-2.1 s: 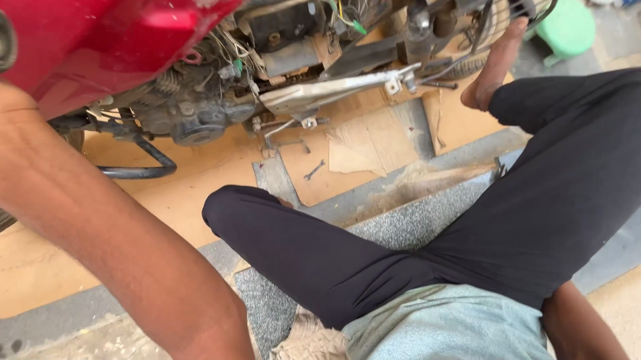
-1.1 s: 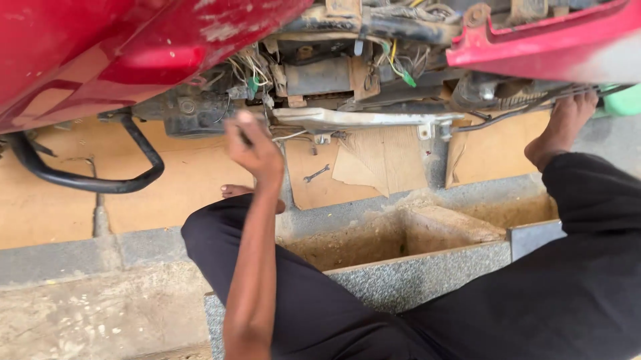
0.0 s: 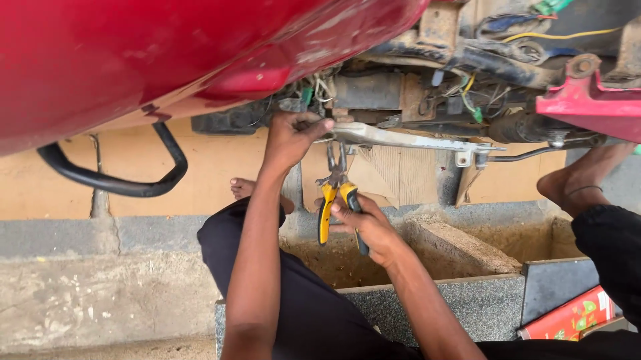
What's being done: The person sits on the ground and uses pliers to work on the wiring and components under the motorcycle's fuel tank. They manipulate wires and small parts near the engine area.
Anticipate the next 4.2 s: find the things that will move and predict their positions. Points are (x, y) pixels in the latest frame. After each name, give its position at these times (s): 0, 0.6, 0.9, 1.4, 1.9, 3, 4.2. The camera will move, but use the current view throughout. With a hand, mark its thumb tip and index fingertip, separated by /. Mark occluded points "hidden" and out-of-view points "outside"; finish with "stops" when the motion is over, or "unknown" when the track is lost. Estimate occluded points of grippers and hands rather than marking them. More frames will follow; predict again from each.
yellow and black pliers: (338, 191) (346, 191) (349, 214) (352, 199) (351, 202) (369, 203) (368, 210)
wire bundle with white connector: (324, 102) (329, 110) (318, 86) (328, 108) (332, 111) (315, 111) (332, 123)
left hand: (329, 123)/(325, 123) (336, 125)/(331, 130) (304, 108)/(306, 114) (337, 128)/(333, 129) (344, 135)/(334, 133) (312, 131)/(296, 142) (331, 139)/(326, 126)
right hand: (333, 208)/(329, 200) (336, 203)/(334, 200) (338, 231)/(340, 224) (344, 223)/(339, 202) (342, 213)/(339, 205) (357, 216)/(358, 207) (354, 224)/(357, 215)

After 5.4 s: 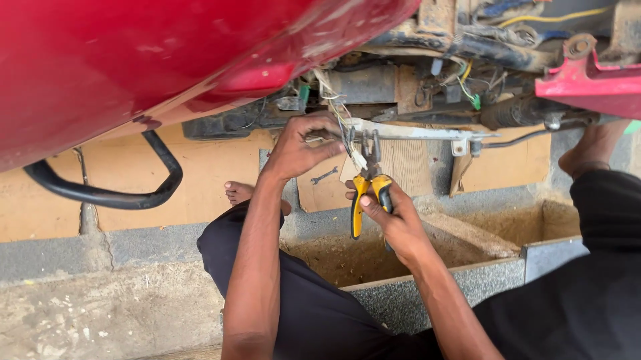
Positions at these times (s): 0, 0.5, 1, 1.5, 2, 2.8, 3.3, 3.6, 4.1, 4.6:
yellow and black pliers: (372, 183) (380, 146) (394, 149) (400, 147) (382, 165) (329, 200) (326, 189) (323, 190) (324, 180) (337, 184)
wire bundle with white connector: (343, 128) (349, 123) (354, 125) (355, 124) (333, 114) (324, 112) (329, 112) stops
left hand: (345, 152)/(340, 136) (349, 152)/(344, 138) (306, 137)/(332, 113) (247, 118)/(335, 123) (332, 129)/(335, 124) (329, 132)/(324, 121) (326, 129)/(318, 123) (325, 131)/(318, 119) (328, 132)/(322, 113) (324, 129)/(331, 113)
right hand: (363, 202)/(359, 183) (363, 166)/(371, 144) (370, 163)/(381, 146) (378, 160)/(387, 146) (371, 176)/(370, 163) (322, 221)/(324, 204) (319, 203)/(316, 190) (317, 201)/(310, 193) (316, 191)/(312, 180) (315, 198)/(315, 180)

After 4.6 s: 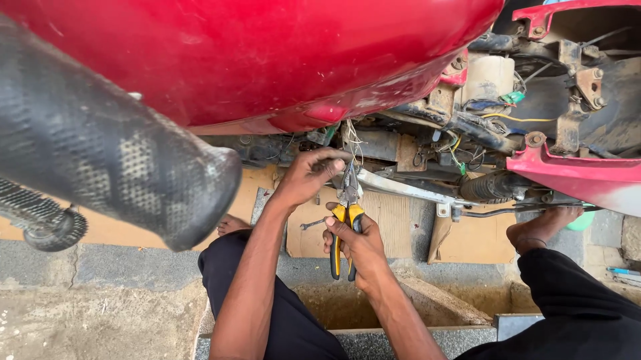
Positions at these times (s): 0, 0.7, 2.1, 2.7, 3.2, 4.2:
yellow and black pliers: (348, 212) (352, 227) (361, 230) (361, 231) (350, 242) (350, 229)
wire bundle with white connector: (352, 155) (350, 161) (358, 173) (353, 173) stops
left hand: (344, 165)/(350, 155) (342, 180)/(346, 172) (356, 179)/(351, 170) (352, 178)/(347, 171) (351, 178)/(346, 171) (345, 180)/(342, 169)
right hand: (328, 221)/(328, 207) (338, 234)/(330, 231) (347, 237)/(345, 232) (353, 243)/(350, 235) (343, 253)/(339, 245) (342, 238)/(338, 232)

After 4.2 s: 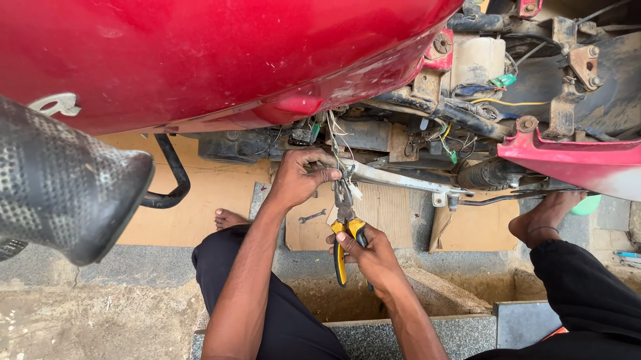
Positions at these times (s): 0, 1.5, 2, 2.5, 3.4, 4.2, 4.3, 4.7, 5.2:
yellow and black pliers: (348, 226) (350, 220) (352, 230) (361, 234) (370, 263) (383, 307) (380, 308) (378, 301) (366, 303)
wire bundle with white connector: (345, 167) (337, 167) (337, 169) (336, 167) (338, 175) (336, 166) (334, 164) (332, 151) (334, 155)
left hand: (340, 176)/(336, 165) (329, 175)/(333, 166) (326, 172)/(328, 166) (324, 176)/(326, 170) (331, 190)/(331, 185) (334, 179)/(333, 174) (334, 176)/(335, 171) (331, 166)/(340, 156) (333, 167)/(344, 156)
right hand: (339, 235)/(336, 229) (335, 231)/(337, 225) (345, 240)/(335, 232) (353, 252)/(357, 244) (368, 276)/(352, 264) (379, 325)/(371, 306) (377, 325)/(368, 306) (378, 319)/(370, 299) (364, 318)/(360, 301)

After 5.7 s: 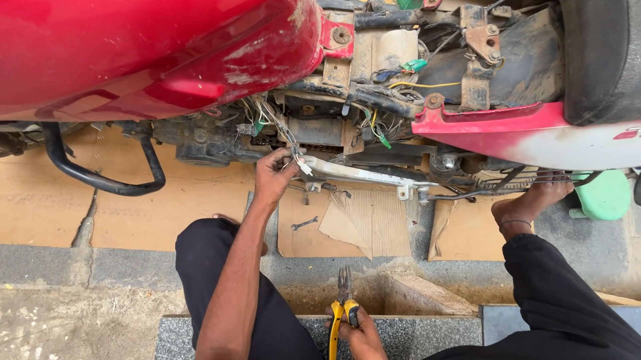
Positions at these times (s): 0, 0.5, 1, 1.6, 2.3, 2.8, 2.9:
wire bundle with white connector: (294, 149) (290, 148) (284, 150) (283, 149) (294, 150) (265, 147) (257, 146)
left hand: (303, 161)/(303, 149) (301, 158)/(299, 153) (300, 158)/(297, 154) (298, 157)/(294, 159) (305, 153)/(302, 153) (272, 150)/(284, 148) (263, 148)/(275, 146)

